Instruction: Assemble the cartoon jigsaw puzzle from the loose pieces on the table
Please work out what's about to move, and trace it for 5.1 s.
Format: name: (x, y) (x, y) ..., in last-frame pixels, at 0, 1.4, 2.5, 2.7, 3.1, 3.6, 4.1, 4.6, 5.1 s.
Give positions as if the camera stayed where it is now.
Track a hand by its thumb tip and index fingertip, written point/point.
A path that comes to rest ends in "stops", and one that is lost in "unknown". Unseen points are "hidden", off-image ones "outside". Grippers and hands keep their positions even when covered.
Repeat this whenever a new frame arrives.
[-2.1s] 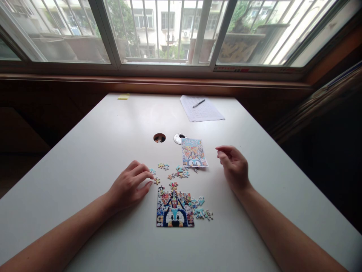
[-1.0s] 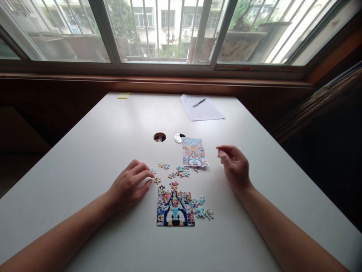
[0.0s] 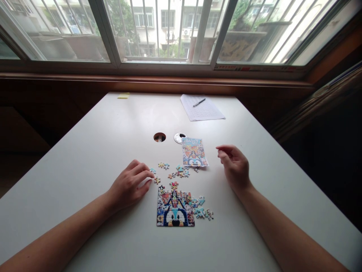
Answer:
small orange-yellow puzzle piece: (157, 181) (157, 181) (157, 181) (157, 181) (157, 181) (157, 181) (155, 181) (155, 181) (147, 174)
left hand: (150, 181)/(154, 180) (150, 181)/(155, 178) (153, 183)/(158, 179) (152, 182)/(158, 178) (153, 183)/(158, 177) (153, 181)/(157, 178) (153, 182)/(156, 179) (153, 181)/(155, 180) (146, 173)/(148, 170)
right hand: (220, 151)/(218, 149) (220, 151)/(217, 149) (217, 154)/(214, 151) (213, 158)/(208, 157) (212, 159)/(207, 158) (211, 159)/(207, 158) (212, 159)/(208, 158) (212, 159)/(207, 157) (208, 163)/(203, 161)

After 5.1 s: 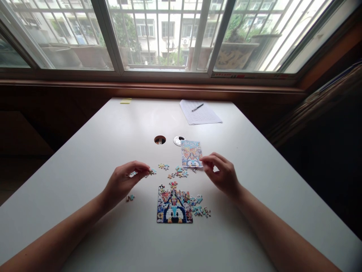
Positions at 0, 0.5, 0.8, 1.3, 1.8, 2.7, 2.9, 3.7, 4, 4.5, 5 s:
small orange-yellow puzzle piece: (148, 173) (162, 186) (166, 193) (173, 189) (188, 179) (187, 185) (187, 185) (186, 180) stops
small orange multicolored puzzle piece: hidden hidden hidden hidden (184, 174) (184, 174) (184, 174) (184, 174) (184, 174) (182, 175) (177, 177)
left hand: (147, 173)/(149, 170) (160, 187)/(159, 181) (165, 193)/(164, 191) (164, 192)/(165, 187) (161, 210)/(173, 206) (161, 212)/(171, 207) stops
right hand: (206, 164)/(200, 162) (180, 183)/(178, 184) (171, 194)/(171, 194) (177, 189)/(178, 193) (191, 177)/(193, 182) (193, 181)/(194, 185) (191, 182)/(193, 185) (188, 180)/(194, 182) (188, 178)/(192, 180) (190, 177)/(182, 173) (188, 181)/(179, 177)

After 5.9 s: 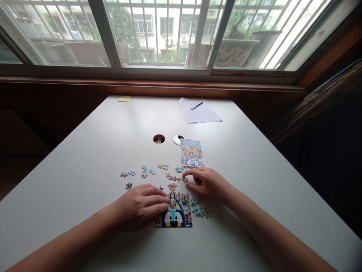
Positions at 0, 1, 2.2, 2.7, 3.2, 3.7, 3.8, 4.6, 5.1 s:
left hand: (161, 214)/(171, 209) (157, 200)/(168, 196) (166, 187)/(175, 181) stops

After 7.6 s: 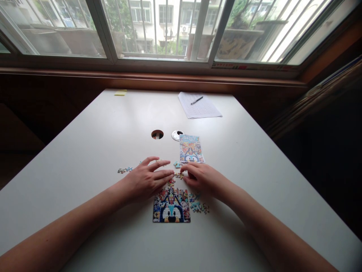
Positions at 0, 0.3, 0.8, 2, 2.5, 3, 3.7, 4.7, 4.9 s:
left hand: (165, 186)/(175, 180) (166, 185)/(175, 179) (166, 185)/(175, 179) (166, 185)/(174, 179) (167, 185)/(175, 180) (167, 185)/(175, 180) (167, 186)/(176, 178) (165, 177)/(171, 173) (165, 176)/(170, 171)

